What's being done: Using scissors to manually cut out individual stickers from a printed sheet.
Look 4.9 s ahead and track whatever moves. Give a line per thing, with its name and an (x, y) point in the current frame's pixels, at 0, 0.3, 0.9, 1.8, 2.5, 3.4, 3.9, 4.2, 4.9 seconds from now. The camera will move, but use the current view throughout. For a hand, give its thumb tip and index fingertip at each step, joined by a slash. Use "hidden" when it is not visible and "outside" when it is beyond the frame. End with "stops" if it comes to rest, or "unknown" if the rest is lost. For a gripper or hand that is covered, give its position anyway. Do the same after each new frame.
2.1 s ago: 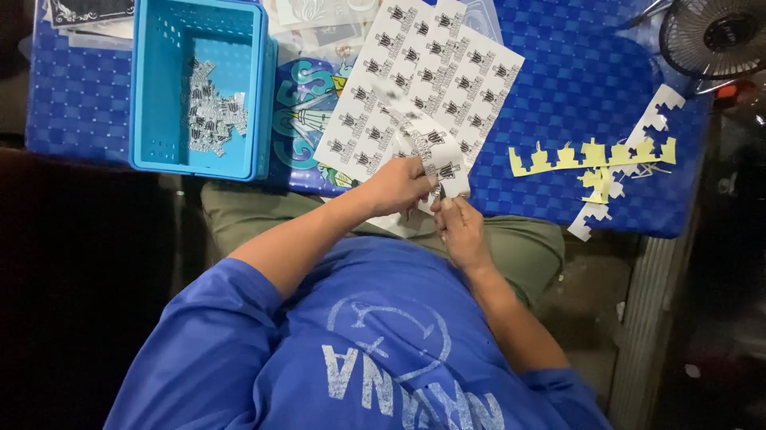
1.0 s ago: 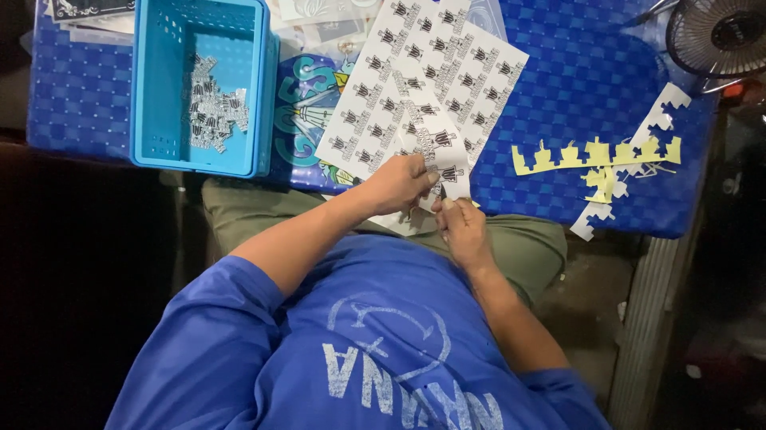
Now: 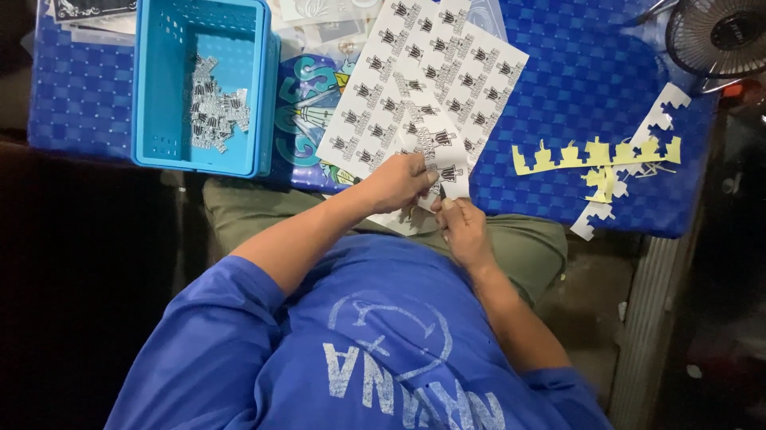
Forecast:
narrow printed sticker strip: (438, 141) (439, 142) (437, 143) (414, 160) (404, 162) (391, 164) (397, 165) (427, 169) (426, 169)
small red-handled scissors: (443, 196) (442, 196) (441, 199) (469, 208) (462, 213) (460, 210) (457, 198) (483, 199) (481, 201)
left hand: (436, 179)/(424, 195) (435, 179)/(426, 196) (434, 179)/(422, 192) (445, 194)/(434, 214) (434, 184)/(429, 198) (422, 184)/(418, 197) (443, 194)/(429, 199) (404, 163)/(397, 160) (357, 141)/(382, 149)
right hand: (446, 196)/(435, 221) (441, 198)/(437, 226) (445, 199)/(436, 223) (459, 187)/(464, 194) (462, 190)/(454, 195) (446, 197)/(440, 195) (445, 178)/(444, 184) (474, 190)/(473, 202) (474, 187)/(475, 198)

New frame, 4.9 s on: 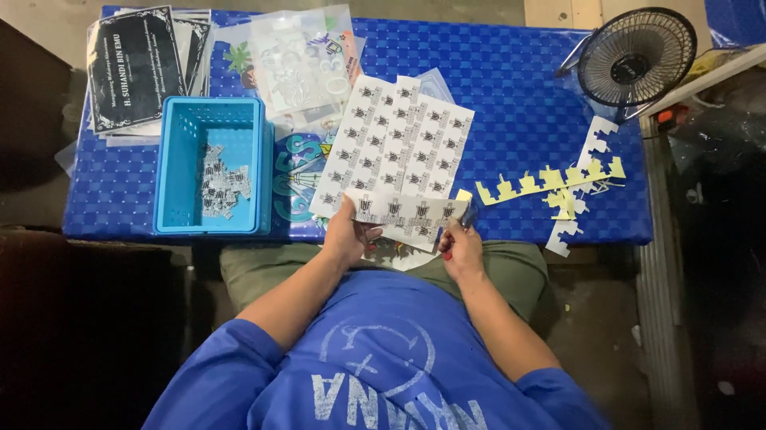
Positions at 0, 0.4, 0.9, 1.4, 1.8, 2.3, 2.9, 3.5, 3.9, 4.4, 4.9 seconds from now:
narrow printed sticker strip: (406, 209) (394, 205) (359, 196) (352, 191) (371, 197) (390, 194) (382, 194) (370, 196) (368, 193) (362, 197) (358, 197)
small red-handled scissors: (458, 231) (452, 234) (434, 208) (435, 232) (453, 212) (446, 209) (446, 211) (444, 203) (459, 213) (430, 240) (428, 242)
left hand: (342, 193)/(366, 199) (320, 194)/(358, 192) (414, 213)/(404, 233) (396, 198)/(401, 215) (413, 217)/(410, 233) (412, 219)/(406, 234) (408, 224)/(405, 229) (412, 217)/(415, 232) (400, 205)/(411, 222) stops
right hand: (450, 219)/(452, 228) (450, 217)/(451, 220) (416, 207)/(420, 211) (440, 218)/(424, 219) (425, 215)/(428, 195) (426, 220)/(430, 204) (430, 222)/(428, 209) (430, 210)/(427, 200) (466, 200)/(444, 200) (431, 228)/(414, 230) (432, 230)/(413, 235)

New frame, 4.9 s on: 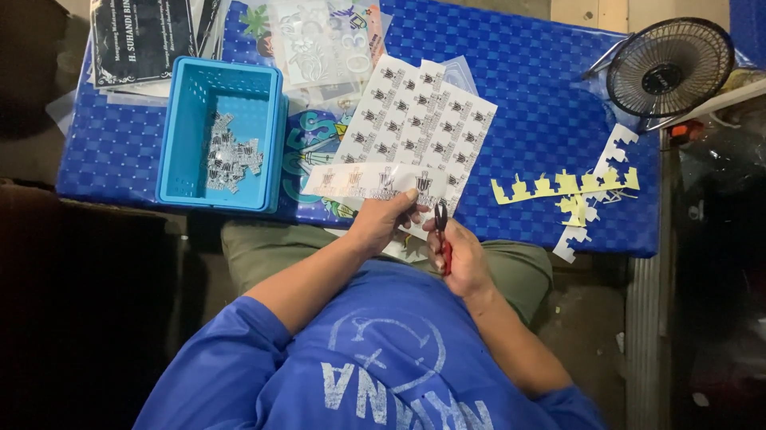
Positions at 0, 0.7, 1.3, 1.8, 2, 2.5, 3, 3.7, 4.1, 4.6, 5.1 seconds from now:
small red-handled scissors: (443, 235) (442, 241) (436, 228) (433, 217) stops
left hand: (415, 194)/(423, 211) (420, 209)/(416, 215) (417, 198)/(418, 206) (408, 202)/(408, 199) (411, 203)/(410, 198) (407, 206)/(406, 201) (408, 207)/(408, 202) (412, 206)/(409, 199) stops
right hand: (448, 223)/(427, 227) (444, 222)/(427, 226) (440, 210)/(425, 218) (441, 201)/(425, 213) stops

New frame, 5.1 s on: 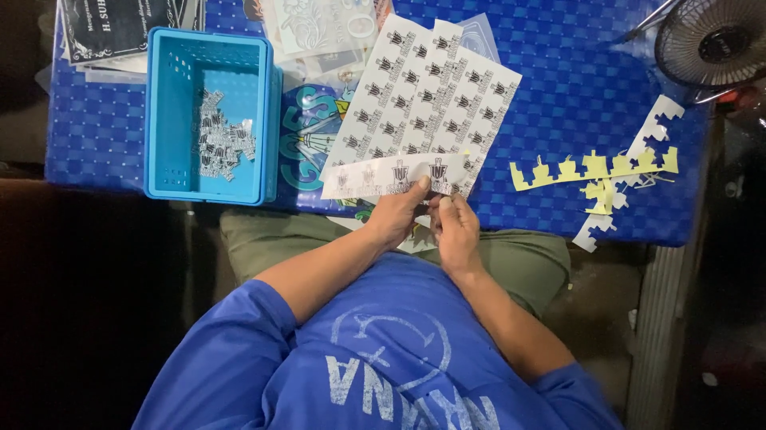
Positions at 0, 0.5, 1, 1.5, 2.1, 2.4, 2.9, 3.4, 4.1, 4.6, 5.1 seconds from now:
narrow printed sticker strip: (395, 176) (395, 177) (396, 177) (397, 177) (396, 178) (395, 180) (393, 180) (393, 180) (393, 179) (387, 173) (430, 182)
small red-handled scissors: (438, 216) (438, 217) (438, 217) (439, 217) (438, 218) (437, 219) (437, 220) (436, 221) (437, 220) (452, 200) (479, 196)
left hand: (417, 194)/(417, 192) (418, 198)/(417, 190) (419, 199)/(418, 191) (419, 198)/(419, 191) (420, 199)/(421, 193) (416, 197)/(417, 193) (416, 198)/(418, 194) (417, 200)/(418, 196) (418, 200)/(418, 196) (418, 186)/(417, 179) (436, 218)/(434, 211)
right hand: (448, 198)/(431, 207) (448, 198)/(431, 207) (449, 198)/(431, 206) (447, 198)/(432, 205) (448, 198)/(432, 206) (447, 199)/(432, 208) (446, 199)/(431, 208) (447, 200)/(431, 207) (445, 200)/(430, 207) (441, 198)/(434, 211) (467, 186)/(468, 195)

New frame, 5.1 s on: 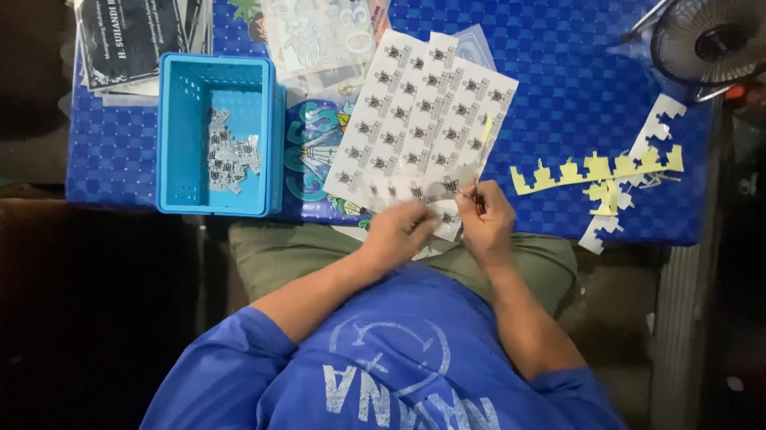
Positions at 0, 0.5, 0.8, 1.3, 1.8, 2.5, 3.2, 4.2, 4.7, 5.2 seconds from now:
narrow printed sticker strip: (429, 189) (418, 166) (425, 177) (434, 188) (444, 201) (444, 195) (429, 189) (432, 195) (428, 191) (429, 197)
small red-handled scissors: (478, 201) (473, 199) (440, 206) (465, 208) (476, 206) (466, 202) (438, 214) (459, 219) (448, 232) (445, 243)
left hand: (436, 223)/(434, 217) (418, 190)/(413, 187) (421, 196)/(426, 190) (420, 204)/(427, 194) (434, 225)/(426, 212) (435, 214)/(437, 209) (426, 205)/(426, 192) (426, 200)/(421, 213) (422, 193)/(424, 212) (426, 201)/(420, 210)
right hand: (465, 191)/(467, 200) (483, 193)/(463, 193) (446, 208)/(431, 211) (449, 212)/(451, 201) (454, 209)/(465, 190) (476, 200)/(456, 194) (442, 220)/(437, 216) (441, 220)/(446, 216) (451, 214)/(437, 226) (444, 217)/(435, 233)

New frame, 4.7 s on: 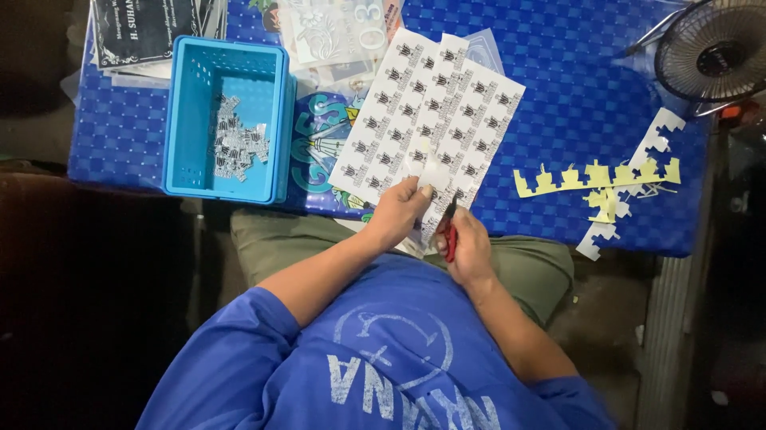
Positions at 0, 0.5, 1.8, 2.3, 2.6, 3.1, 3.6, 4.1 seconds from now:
right hand: (455, 210)/(441, 222) (448, 214)/(438, 229) (449, 203)/(432, 198) (439, 209)/(427, 198) (441, 207)/(431, 198) (441, 206)/(429, 196) (445, 201)/(431, 196) (442, 200)/(428, 196)

